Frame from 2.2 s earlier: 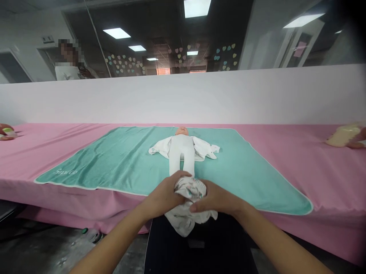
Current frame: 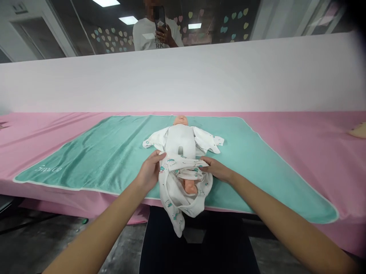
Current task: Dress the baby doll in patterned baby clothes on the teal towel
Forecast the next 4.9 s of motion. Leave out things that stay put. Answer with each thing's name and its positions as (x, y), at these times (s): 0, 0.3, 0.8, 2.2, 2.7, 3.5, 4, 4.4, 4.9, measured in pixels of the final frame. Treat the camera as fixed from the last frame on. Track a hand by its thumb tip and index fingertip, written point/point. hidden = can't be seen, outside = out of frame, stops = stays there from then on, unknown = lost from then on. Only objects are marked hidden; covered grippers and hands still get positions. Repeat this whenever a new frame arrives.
white patterned baby pants: (180, 189) (179, 186) (176, 175) (167, 173) (165, 174) (163, 176) (165, 181) (166, 178) (165, 177)
left hand: (167, 154)/(163, 159) (167, 170)/(165, 168) (184, 152)/(181, 154) (162, 152)/(168, 148) (163, 153)/(163, 155) (158, 155)/(164, 155) (162, 166)/(168, 162) (162, 167)/(168, 161) (159, 173)/(164, 164)
right hand: (200, 167)/(200, 166) (204, 166)/(202, 165) (186, 150)/(185, 150) (175, 150)/(176, 155) (166, 165)/(166, 164) (169, 161)/(165, 158) (169, 155)/(166, 157) (163, 159)/(161, 162) (158, 168)/(158, 168)

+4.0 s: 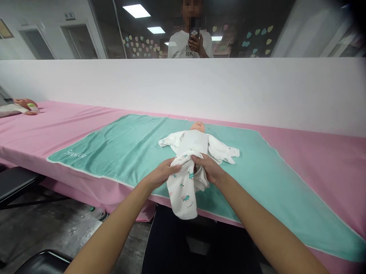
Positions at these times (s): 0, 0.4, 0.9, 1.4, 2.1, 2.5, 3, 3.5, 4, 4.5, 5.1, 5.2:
white patterned baby pants: (185, 181) (186, 179) (186, 178) (183, 177) (181, 181) (176, 180) (172, 196) (176, 189) (180, 183) (187, 186) (192, 174) (190, 172)
left hand: (184, 166)/(188, 164) (184, 167)/(188, 163) (180, 173)/(184, 165) (176, 167)/(177, 164) (181, 182)/(183, 169) (168, 178)/(169, 171) (168, 198)/(167, 191) (173, 188)/(172, 179) (175, 179)/(174, 165) (184, 171)/(187, 163) (185, 151)/(187, 142) (186, 149)/(187, 143)
right hand: (192, 157)/(187, 159) (187, 160)/(183, 162) (181, 168)/(178, 168) (182, 173)/(175, 166) (176, 173)/(174, 169) (174, 188)/(173, 177) (174, 186)/(176, 180) (177, 176)/(180, 169) (180, 177)/(180, 167) (199, 187)/(200, 182) (203, 159)/(201, 148) (205, 156)/(200, 148)

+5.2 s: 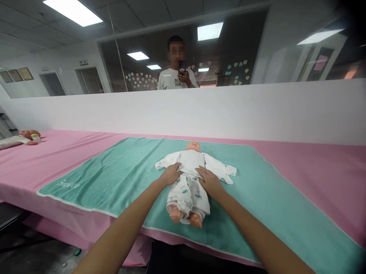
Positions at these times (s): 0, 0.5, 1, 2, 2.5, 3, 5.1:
white patterned baby pants: (188, 196) (189, 194) (191, 190) (195, 197) (197, 194) (197, 195) (194, 195)
left hand: (182, 171)/(183, 164) (182, 164)/(182, 163) (184, 152)/(184, 152) (181, 169)/(184, 166) (181, 166)/(177, 168) unknown
right hand: (202, 177)/(196, 169) (204, 167)/(203, 161) (201, 154)/(198, 155) (210, 172)/(207, 171) unknown

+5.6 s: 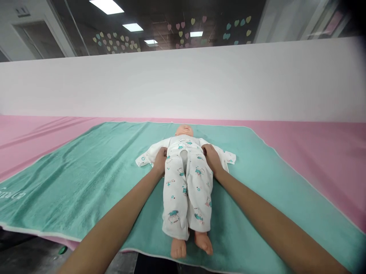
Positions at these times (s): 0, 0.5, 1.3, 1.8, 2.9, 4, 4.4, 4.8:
white patterned baby pants: (187, 189) (188, 182) (186, 181) (186, 184) (189, 205) stops
right hand: (205, 152)/(204, 153) (186, 250)/(186, 241) (213, 237)/(212, 235) (225, 235)/(230, 242) (215, 148)/(220, 151) (192, 180)/(194, 168) (176, 149)/(177, 151) (158, 152)/(167, 158)

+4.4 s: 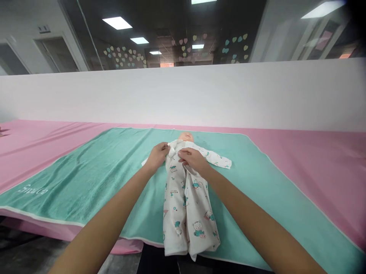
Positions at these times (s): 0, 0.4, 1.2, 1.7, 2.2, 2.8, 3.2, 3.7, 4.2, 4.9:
white patterned baby shirt: (186, 155) (186, 157) (186, 159) stops
left hand: (171, 149)/(173, 150) (162, 156)/(163, 150) (170, 189)/(179, 181) (183, 147)/(184, 146) (187, 140)/(185, 141) (187, 140)/(186, 142) (187, 141)/(186, 141) (187, 142)/(186, 142) (191, 141)/(186, 144) (187, 142)/(187, 142)
right hand: (179, 154)/(179, 155) (164, 156)/(171, 161) (181, 174)/(186, 178) (182, 143)/(187, 145) (185, 141)/(187, 145) (190, 139)/(190, 142) stops

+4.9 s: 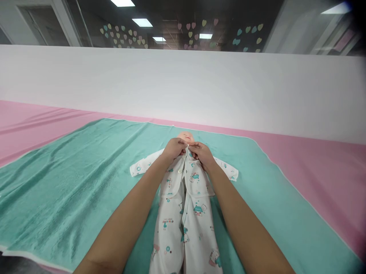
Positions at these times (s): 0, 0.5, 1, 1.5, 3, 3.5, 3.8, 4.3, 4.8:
left hand: (188, 146)/(187, 147) (184, 158)/(185, 159) (183, 159)/(182, 162) (182, 158)/(182, 161) (179, 157)/(178, 160) (182, 158)/(183, 160) (182, 157)/(183, 159) (183, 158)/(182, 162) (182, 160)/(184, 162)
right hand: (190, 146)/(190, 146) (186, 164)/(192, 163) (187, 164)/(190, 167) (187, 158)/(188, 162) (187, 163)/(186, 163) (187, 160)/(188, 162) (186, 161)/(187, 162) (189, 160)/(188, 161) (186, 164)/(192, 161)

